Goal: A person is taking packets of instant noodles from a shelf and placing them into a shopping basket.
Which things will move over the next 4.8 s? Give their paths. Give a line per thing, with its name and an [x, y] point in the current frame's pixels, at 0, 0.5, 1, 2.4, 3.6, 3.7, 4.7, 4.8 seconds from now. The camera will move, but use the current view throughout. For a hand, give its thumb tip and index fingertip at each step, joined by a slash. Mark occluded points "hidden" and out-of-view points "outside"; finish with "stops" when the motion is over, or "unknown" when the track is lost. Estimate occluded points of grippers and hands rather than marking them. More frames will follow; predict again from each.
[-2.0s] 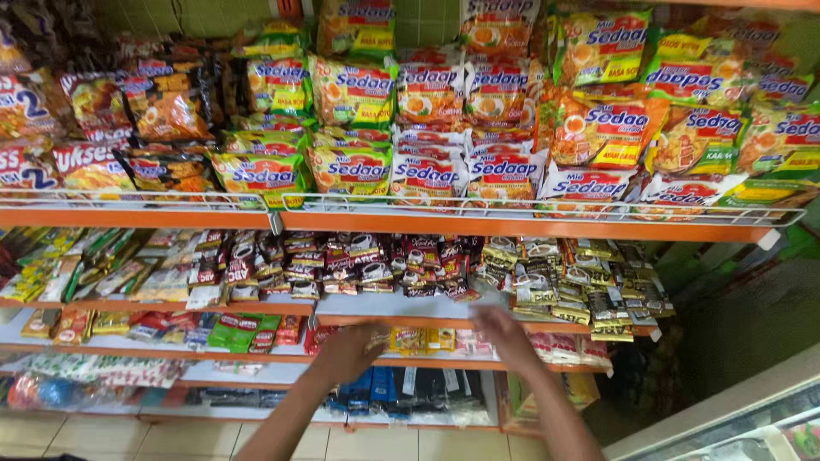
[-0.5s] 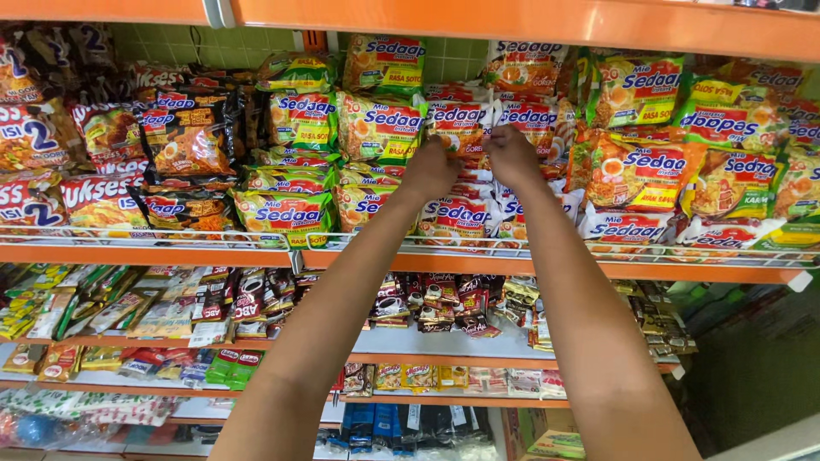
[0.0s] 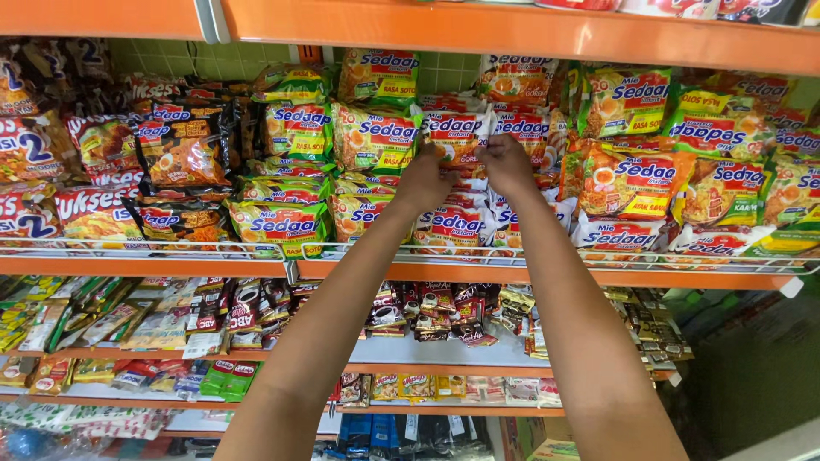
white and orange Mie Sedaap Goreng noodle packet: [455, 138] [466, 128] [493, 138] [493, 276] outside outside outside outside
left hand: [457, 175]/[437, 152] [464, 169]/[441, 135] [467, 189]/[468, 140] [456, 308]/[446, 277] outside outside outside outside
right hand: [478, 151]/[488, 143] [490, 146]/[506, 139] [525, 151]/[529, 144] [538, 292]/[535, 265] [403, 453]/[396, 399] outside/[378, 409] outside outside

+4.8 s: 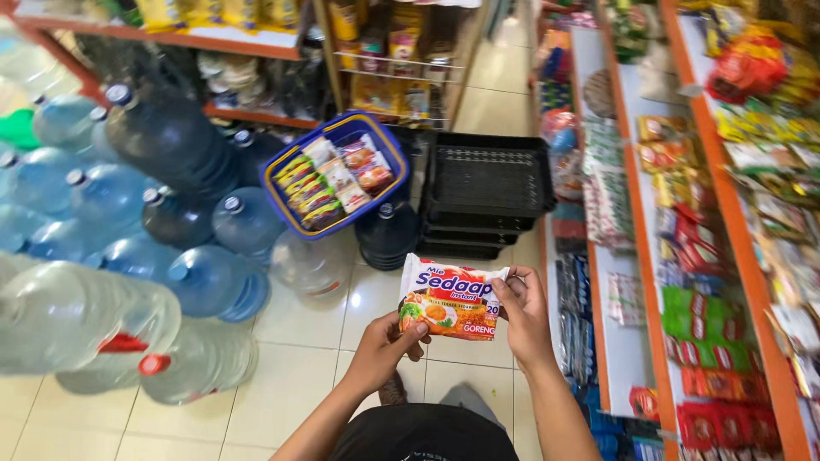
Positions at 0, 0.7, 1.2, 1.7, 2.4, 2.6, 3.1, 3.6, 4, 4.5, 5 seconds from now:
white and orange Mie Sedaap Goreng noodle packet: [451, 298] [383, 196] [370, 121] [362, 135] [358, 150] [359, 148] [361, 156] [355, 152] stops
left hand: [425, 325]/[426, 331] [368, 215]/[371, 221] [360, 134]/[363, 148] [354, 149]/[359, 160] [357, 168]/[362, 173] [362, 160]/[369, 169] [358, 174]/[366, 179] [350, 157]/[361, 174] [315, 155]/[327, 162] [333, 177]/[339, 183] [362, 227]/[363, 238]
right hand: [498, 282]/[505, 277] [414, 166]/[420, 166] [390, 88]/[395, 88] [375, 108]/[381, 107] [360, 142]/[366, 124] [363, 144]/[362, 131] [365, 152]/[360, 138] [360, 156]/[362, 137] [364, 146]/[367, 141] [396, 165]/[395, 158] [411, 217]/[412, 212]

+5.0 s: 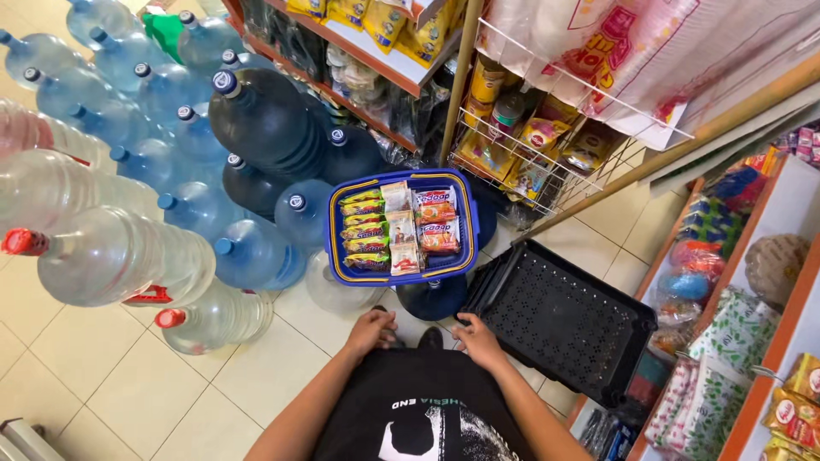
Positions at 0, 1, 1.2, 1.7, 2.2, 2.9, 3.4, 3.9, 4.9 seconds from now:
left hand: [396, 313]/[394, 318] [341, 368]/[341, 372] [340, 396]/[337, 397] outside outside outside outside outside outside
right hand: [452, 328]/[457, 316] [401, 424]/[408, 419] outside/[404, 459] outside outside outside outside outside outside

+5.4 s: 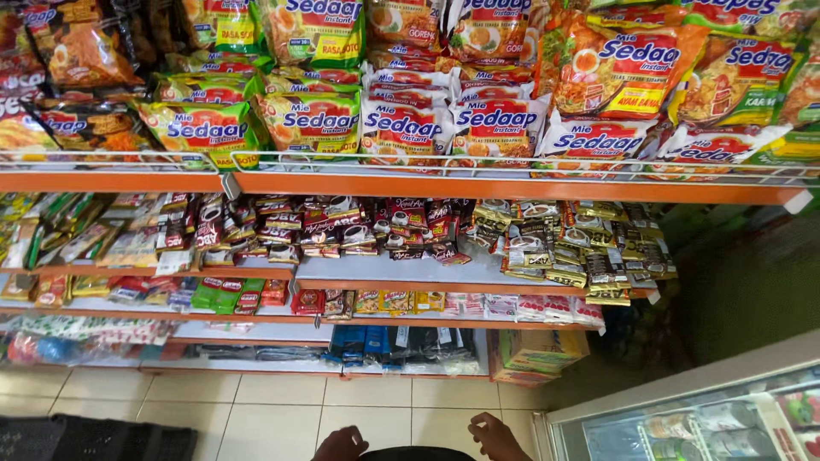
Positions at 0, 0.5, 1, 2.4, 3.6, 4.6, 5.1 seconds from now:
white and orange Mie Sedaap Goreng noodle packet: [405, 18] [405, 18] [405, 18] outside [493, 111] [430, 239] [279, 362]
left hand: [366, 444]/[361, 446] [418, 243]/[423, 233] [425, 49]/[425, 37] [430, 1]/outside [454, 99]/[456, 103] [389, 258]/[397, 263] [256, 415]/[259, 399]
right hand: [469, 423]/[470, 426] [498, 248]/[491, 237] [475, 51]/[470, 37] [458, 7]/outside [543, 85]/[522, 94] [470, 206]/[451, 206] [311, 313]/[306, 291]

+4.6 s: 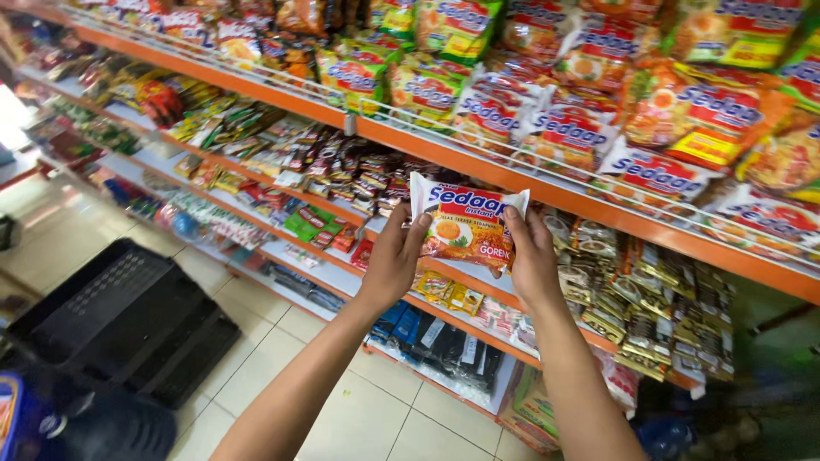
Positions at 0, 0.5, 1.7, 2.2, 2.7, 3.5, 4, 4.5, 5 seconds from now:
white and orange Mie Sedaap Goreng noodle packet: [468, 223] [313, 262] outside outside outside outside outside [2, 424] [3, 428]
left hand: [426, 218]/[432, 229] [287, 280]/[293, 278] outside outside outside outside outside [25, 433]/[35, 445] [31, 438]/[39, 446]
right hand: [511, 208]/[497, 206] [353, 236]/[357, 223] outside outside outside outside outside [5, 416]/outside [15, 423]/outside

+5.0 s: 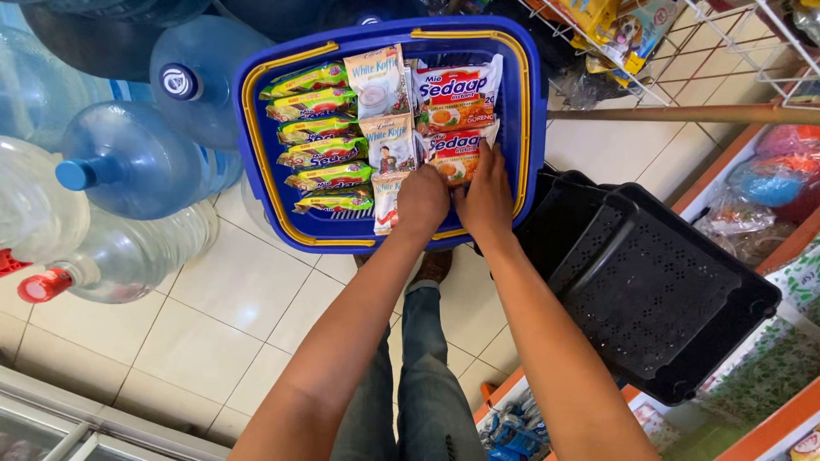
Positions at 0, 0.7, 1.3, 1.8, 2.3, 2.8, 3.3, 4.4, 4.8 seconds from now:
white and orange Mie Sedaap Goreng noodle packet: [457, 154] [462, 128] [459, 132] stops
left hand: [440, 177]/[429, 183] [438, 147]/[429, 126] [429, 161]/[434, 131] [443, 194]/[443, 167] [386, 354]/[384, 341] [367, 365]/[361, 346] [376, 336]/[365, 330] [352, 370]/[343, 364] [291, 384]/[284, 370]
right hand: [459, 191]/[483, 140] [462, 166]/[479, 117] [461, 168]/[481, 120] [459, 185]/[473, 149] [443, 342]/[444, 321] [507, 345]/[495, 322] [512, 330]/[507, 323] [541, 403]/[535, 398] [465, 426]/[461, 418]

